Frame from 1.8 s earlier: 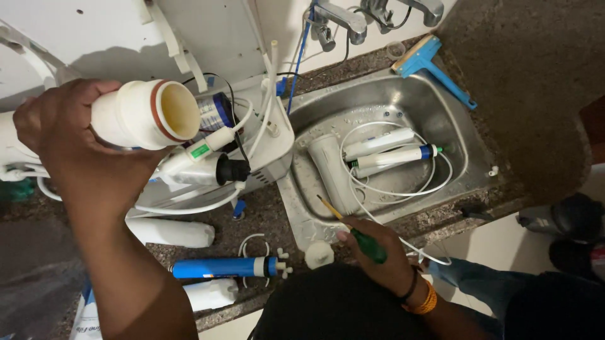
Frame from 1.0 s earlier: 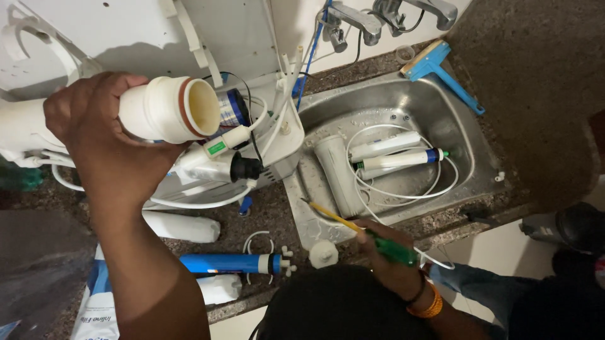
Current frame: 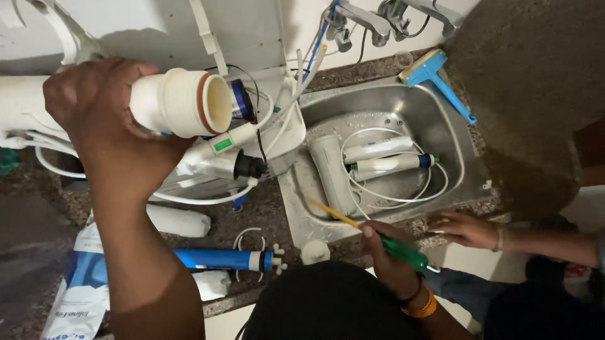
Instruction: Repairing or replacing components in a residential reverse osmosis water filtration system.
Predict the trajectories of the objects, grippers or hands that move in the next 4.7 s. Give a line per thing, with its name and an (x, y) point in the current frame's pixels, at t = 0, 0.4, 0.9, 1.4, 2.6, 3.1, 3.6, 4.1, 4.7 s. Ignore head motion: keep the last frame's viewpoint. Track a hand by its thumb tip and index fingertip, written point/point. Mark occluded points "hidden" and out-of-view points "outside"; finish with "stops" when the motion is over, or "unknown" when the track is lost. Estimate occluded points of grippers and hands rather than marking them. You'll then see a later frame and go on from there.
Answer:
white cylindrical membrane housing: (99, 102) (109, 102) (126, 94) (145, 103) (95, 112) (91, 111) (118, 100) (121, 102) (97, 105)
green-handled yellow screwdriver: (367, 233) (338, 235) (331, 232) (326, 236) (312, 227) (307, 227) (358, 203) (438, 205) (295, 214)
left hand: (185, 132)/(150, 89) (187, 131)/(153, 92) (192, 132)/(166, 99) (197, 133)/(168, 97) (179, 130)/(158, 85) (192, 131)/(157, 87) (186, 134)/(156, 97) (191, 133)/(161, 100) (193, 125)/(166, 83)
right hand: (366, 232)/(361, 227) (341, 240)/(336, 231) (339, 238)/(332, 231) (343, 231)/(333, 231) (331, 233)/(323, 216) (329, 236)/(317, 222) (414, 195)/(390, 197) (523, 216)/(471, 209) (330, 197)/(319, 207)

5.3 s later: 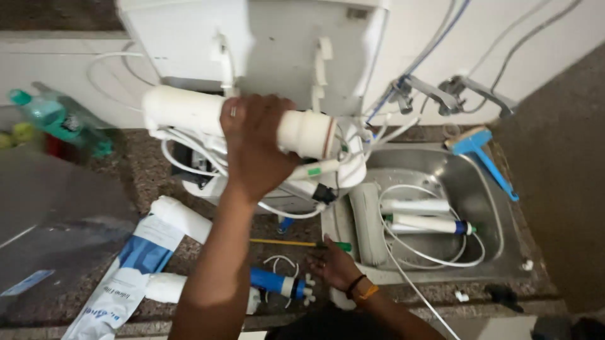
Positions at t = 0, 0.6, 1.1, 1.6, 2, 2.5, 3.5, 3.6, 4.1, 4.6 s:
white cylindrical membrane housing: (241, 120) (239, 121) (240, 116) (232, 116) (234, 123) (232, 118) (211, 158) (195, 169) (190, 152) hidden
green-handled yellow screwdriver: (298, 244) (284, 245) stops
left hand: (296, 145)/(290, 105) (293, 146)/(290, 106) (296, 140)/(280, 88) (200, 114)/(161, 78) (175, 119)/(146, 97) (149, 117)/(147, 101) (98, 150)/(136, 115) (105, 145)/(137, 110) (163, 137)/(162, 89) unknown
right hand: (326, 236)/(313, 243) (319, 248)/(307, 258) (344, 209)/(360, 171) (308, 149)/(332, 103) (307, 145)/(332, 99) (299, 143)/(325, 92) (286, 202)/(280, 188) (288, 201)/(303, 185) (306, 228)/(348, 195) (297, 234)/(299, 221)

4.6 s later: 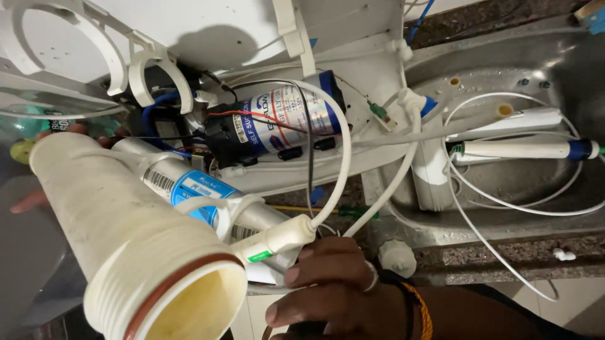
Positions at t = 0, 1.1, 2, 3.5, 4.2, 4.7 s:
white cylindrical membrane housing: hidden (190, 160) (245, 188) (191, 215) (191, 185) (188, 183)
blue RO membrane cartridge: hidden (291, 274) (512, 323) (467, 289) (359, 232) hidden
right hand: outside/(282, 335) (345, 296)/(336, 269) outside outside (389, 272)/(393, 230) (370, 244)/(358, 212)

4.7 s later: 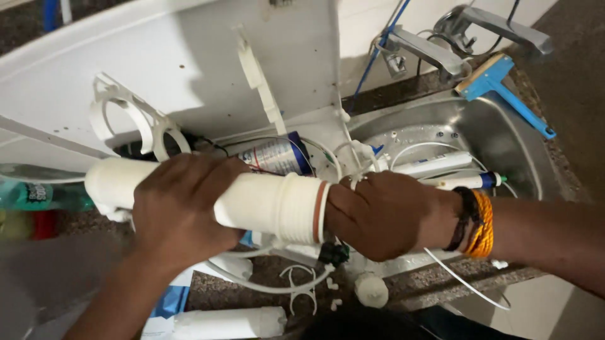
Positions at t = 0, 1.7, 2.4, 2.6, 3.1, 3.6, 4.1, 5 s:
white cylindrical membrane housing: (203, 195) hidden hidden (194, 197) (207, 204) (201, 209) (199, 207) (197, 202)
white ribbed housing cap: (372, 291) (397, 276) (411, 281) (395, 280) (336, 198) (347, 205) (344, 208) (341, 200)
right hand: (341, 227)/(329, 204) (399, 287)/(388, 263) (444, 261)/(388, 265) (444, 303)/(400, 252) (351, 231)/(339, 225) (350, 225)/(344, 227) (356, 272)/(358, 202) (354, 183)/(329, 190)

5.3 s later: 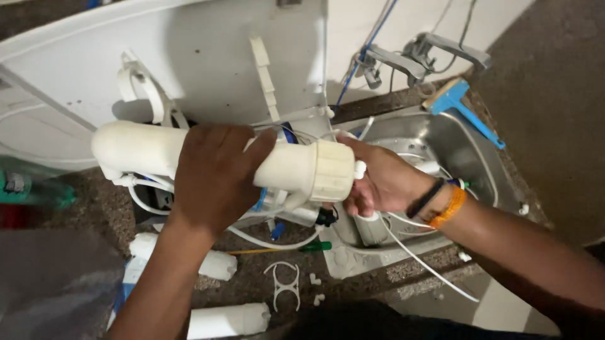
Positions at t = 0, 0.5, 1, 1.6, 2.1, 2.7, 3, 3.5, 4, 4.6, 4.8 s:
white cylindrical membrane housing: (213, 159) (214, 166) (215, 163) (209, 157) (194, 162) (193, 169) (183, 171) (182, 176) (194, 167) (178, 168) (190, 171)
white ribbed housing cap: (334, 172) (337, 165) (318, 161) (327, 147) (310, 141) (304, 144) (298, 143) (294, 143) (309, 150) (283, 170) (296, 175)
left hand: (252, 169)/(271, 140) (262, 164)/(271, 141) (257, 171)/(256, 143) (220, 193)/(214, 148) (210, 196)/(197, 157) (228, 205)/(210, 166) (211, 202)/(184, 170) (213, 204)/(185, 171) (212, 206)/(205, 161) (236, 188)/(244, 143) (237, 202)/(249, 166)
right hand: (363, 155)/(336, 155) (313, 203)/(318, 138) (283, 203)/(290, 130) (258, 167)/(244, 127) (229, 155)/(218, 132) (222, 152)/(216, 142) (216, 156)/(209, 144) (213, 163)/(208, 149) (263, 196)/(290, 121) (279, 226)/(277, 128) (308, 238)/(298, 137)

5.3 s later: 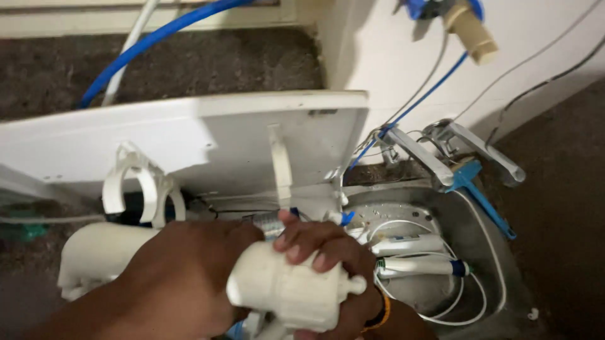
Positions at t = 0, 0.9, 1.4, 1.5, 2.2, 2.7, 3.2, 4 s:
white cylindrical membrane housing: (184, 269) (172, 255) (170, 274) (180, 284) (188, 277) (199, 269) (195, 275) (163, 272)
white ribbed housing cap: (310, 295) (310, 272) (309, 287) (310, 289) (308, 266) (309, 247) (307, 249) (309, 274)
left hand: (241, 293)/(257, 249) (242, 293)/(248, 250) (185, 326)/(220, 245) (183, 317)/(206, 243) (195, 310)/(187, 263) (208, 311)/(202, 253) (211, 303)/(197, 241) (174, 318)/(149, 271)
right hand: (296, 336)/(319, 265) (296, 321)/(273, 231) (241, 293)/(237, 258) (226, 306)/(223, 271) (224, 271)/(215, 256) (228, 280)/(227, 249) (219, 261)/(209, 254) (223, 274)/(219, 243)

